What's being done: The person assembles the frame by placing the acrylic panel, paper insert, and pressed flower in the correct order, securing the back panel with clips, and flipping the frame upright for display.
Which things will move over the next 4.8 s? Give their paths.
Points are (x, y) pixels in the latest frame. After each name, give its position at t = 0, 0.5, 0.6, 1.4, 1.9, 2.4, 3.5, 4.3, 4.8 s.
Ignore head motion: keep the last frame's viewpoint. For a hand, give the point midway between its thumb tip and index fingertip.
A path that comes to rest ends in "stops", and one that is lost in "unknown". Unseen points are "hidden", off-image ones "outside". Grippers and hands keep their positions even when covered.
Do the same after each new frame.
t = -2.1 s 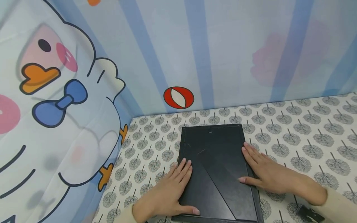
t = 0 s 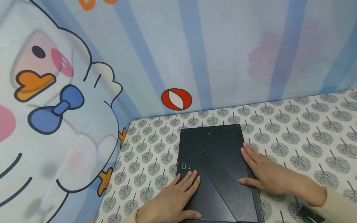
left hand: (200, 188) (200, 188) (200, 188) (203, 189) (208, 189) (208, 190) (188, 182) unknown

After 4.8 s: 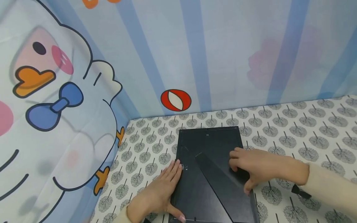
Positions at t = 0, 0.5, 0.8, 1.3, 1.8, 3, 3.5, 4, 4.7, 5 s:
black picture frame with stand: (211, 173) (211, 173) (211, 173) (211, 173) (211, 173) (211, 173) (211, 173) (211, 173) (215, 159) (218, 146)
left hand: (183, 183) (183, 183) (183, 183) (183, 183) (183, 182) (176, 155) (181, 157) (183, 157) (180, 149) (180, 138)
right hand: (233, 178) (234, 155) (233, 152) (230, 153) (228, 154) (241, 146) (241, 149) (239, 151) (242, 140) (247, 128)

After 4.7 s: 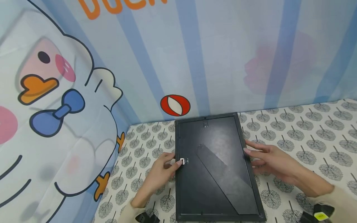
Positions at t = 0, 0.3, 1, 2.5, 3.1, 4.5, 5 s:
black picture frame with stand: (214, 162) (216, 149) (215, 134) (214, 121) (217, 124) (217, 130) (222, 134)
left hand: (179, 153) (179, 143) (182, 141) (181, 140) (182, 142) (181, 157) (189, 171)
right hand: (240, 143) (245, 131) (251, 118) (228, 159) (232, 157) (249, 108) (249, 89)

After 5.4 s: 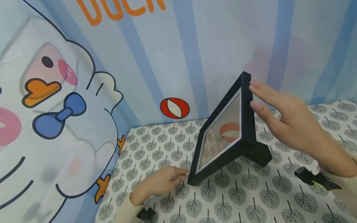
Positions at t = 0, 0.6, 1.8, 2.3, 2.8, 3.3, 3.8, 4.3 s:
black picture frame with stand: (222, 133) (223, 133) (232, 134) (235, 138) (238, 137) (230, 135) (220, 133) hidden
left hand: (188, 167) (195, 127) (191, 138) (190, 148) (198, 136) (192, 144) (191, 156) unknown
right hand: (244, 98) (238, 151) (275, 123) (280, 111) (274, 133) (266, 127) (255, 118) unknown

